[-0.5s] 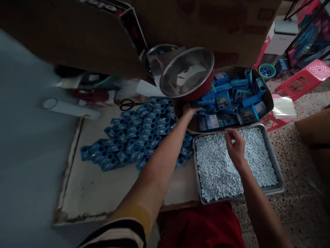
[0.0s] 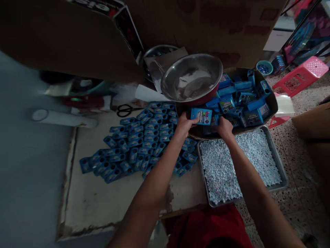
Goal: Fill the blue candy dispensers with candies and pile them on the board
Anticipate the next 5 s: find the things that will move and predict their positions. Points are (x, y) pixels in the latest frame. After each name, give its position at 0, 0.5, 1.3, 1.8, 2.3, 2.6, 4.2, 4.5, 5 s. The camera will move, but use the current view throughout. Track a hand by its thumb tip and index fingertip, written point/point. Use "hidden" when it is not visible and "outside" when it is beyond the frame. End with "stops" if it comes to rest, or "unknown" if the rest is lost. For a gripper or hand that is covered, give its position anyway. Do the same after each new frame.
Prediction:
blue candy dispenser: (202, 116) (214, 133) (239, 168) (240, 192) (236, 193) (231, 193) (243, 168) (231, 168) (228, 168)
blue candy dispenser: (216, 121) (235, 134) (253, 172) (253, 190) (239, 186) (232, 185) (245, 161) (230, 161) (228, 162)
right hand: (213, 126)/(218, 122) (235, 140)/(239, 134) (254, 168)/(256, 175) (248, 179)/(252, 185) (252, 195)/(243, 179) (235, 201)/(232, 174) (244, 145)/(238, 148) (252, 149)/(242, 150) (256, 157)/(237, 154)

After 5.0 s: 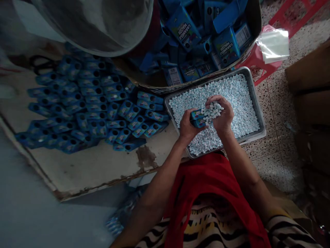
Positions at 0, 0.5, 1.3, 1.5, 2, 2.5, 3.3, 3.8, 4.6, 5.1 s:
blue candy dispenser: (200, 122) (197, 121) (202, 114) (199, 113) (193, 119) (186, 110) (193, 115) (193, 116) (195, 122) (193, 121)
blue candy dispenser: (199, 114) (195, 113) (202, 108) (200, 106) (192, 111) (188, 105) (193, 109) (192, 109) (192, 115) (192, 114)
left hand: (209, 125)/(197, 111) (203, 124)/(195, 109) (202, 122)/(203, 108) (207, 117)/(202, 102) (198, 122)/(190, 107) (188, 117)/(183, 105) (205, 118)/(194, 104) (200, 122)/(188, 106) (194, 126)/(191, 110) (194, 124)/(192, 109)
right hand: (222, 99)/(203, 101) (229, 112)/(216, 111) (213, 105)/(210, 104) (207, 106)/(205, 100) (225, 117)/(225, 116) (225, 93)/(227, 89) (210, 111)/(209, 105) (203, 131)/(209, 116) (222, 94)/(215, 105) (206, 93)/(200, 105)

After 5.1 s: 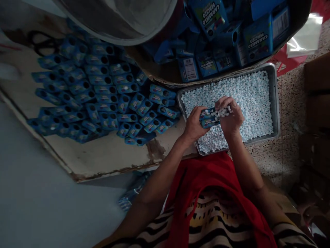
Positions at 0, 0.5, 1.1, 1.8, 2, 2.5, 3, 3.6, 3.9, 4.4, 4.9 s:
blue candy dispenser: (209, 122) (212, 124) (211, 130) (208, 120) (204, 112) stops
blue candy dispenser: (208, 114) (211, 115) (211, 121) (207, 113) (203, 104) (198, 103) (216, 114) (225, 127) (226, 130) (183, 144) (168, 133)
left hand: (209, 124)/(209, 109) (209, 127)/(210, 113) (214, 132)/(209, 116) (206, 122)/(205, 109) (205, 117)/(197, 101) (201, 108)/(194, 98) (223, 123)/(216, 108) (229, 134)/(224, 122) (229, 134)/(226, 125) (184, 147)/(177, 142) (168, 135)/(162, 133)
right hand: (234, 99)/(223, 109) (236, 110)/(228, 121) (224, 129)/(223, 122) (240, 119)/(238, 115) (228, 106)/(229, 99) (231, 106)/(230, 108) (241, 116)/(241, 119) (232, 132)/(231, 127) (229, 136)/(230, 128) (224, 99)/(222, 103) (229, 104)/(231, 109)

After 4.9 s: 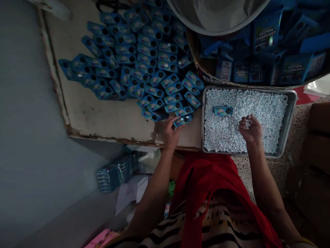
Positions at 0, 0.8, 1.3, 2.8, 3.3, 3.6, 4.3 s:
blue candy dispenser: (223, 111) (225, 119) (226, 124) (219, 126) (220, 126) (180, 137) (134, 108)
left hand: (183, 123)/(177, 119) (226, 124)/(227, 115) (229, 128)/(230, 119) (220, 129)/(222, 121) (222, 129)/(224, 122) (181, 137)/(175, 131) (137, 103)/(126, 102)
right hand: (250, 114)/(250, 119) (269, 117)/(265, 127) (251, 113)/(244, 122) (236, 131)/(234, 127) (236, 130)/(237, 128) (245, 136)/(247, 131) (260, 97)/(256, 99)

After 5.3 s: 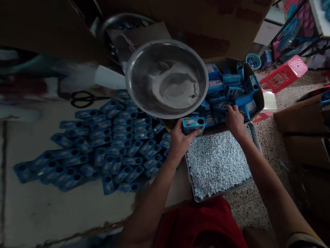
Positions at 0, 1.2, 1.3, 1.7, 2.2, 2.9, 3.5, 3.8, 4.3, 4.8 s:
blue candy dispenser: (194, 125) (213, 145) (208, 145) (211, 163) (199, 169) (191, 159) (201, 155) (209, 153) (213, 153) (202, 154)
blue candy dispenser: (230, 110) (222, 152) (218, 152) (213, 171) (202, 176) (194, 164) (201, 161) (209, 160) (213, 161) (205, 162)
left hand: (201, 130)/(193, 122) (217, 155)/(211, 139) (216, 156)/(206, 139) (216, 184)/(207, 161) (209, 184)/(197, 169) (200, 170)/(189, 158) (198, 167)/(199, 152) (206, 164)/(209, 150) (219, 164)/(216, 151) (202, 164)/(200, 151)
right hand: (228, 114)/(225, 107) (228, 145)/(226, 150) (229, 151)/(224, 150) (215, 176)/(213, 154) (211, 167)/(210, 157) (217, 161)/(214, 156) (230, 153)/(229, 148) (223, 151)/(220, 150) (235, 164)/(229, 155) (236, 150)/(235, 145)

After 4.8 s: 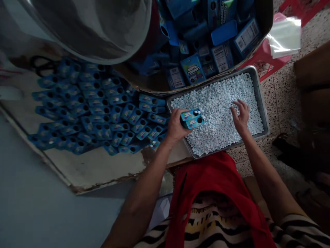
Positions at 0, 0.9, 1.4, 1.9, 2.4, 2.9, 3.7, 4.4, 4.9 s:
blue candy dispenser: (190, 114) (195, 110) (192, 113) (194, 115) (193, 114) (196, 114) (190, 119) (192, 115) (192, 114)
blue candy dispenser: (194, 123) (197, 118) (195, 121) (192, 123) (191, 121) (199, 123) (187, 123) stops
left hand: (192, 125)/(187, 111) (204, 122)/(196, 105) (192, 121)/(188, 109) (191, 124)/(195, 113) (197, 124)/(196, 111) (203, 126)/(196, 110) (193, 131)/(187, 115) (197, 120)/(193, 111) (200, 117)/(195, 108)
right hand: (231, 107)/(231, 102) (212, 114)/(205, 106) (232, 133)/(233, 130) unknown

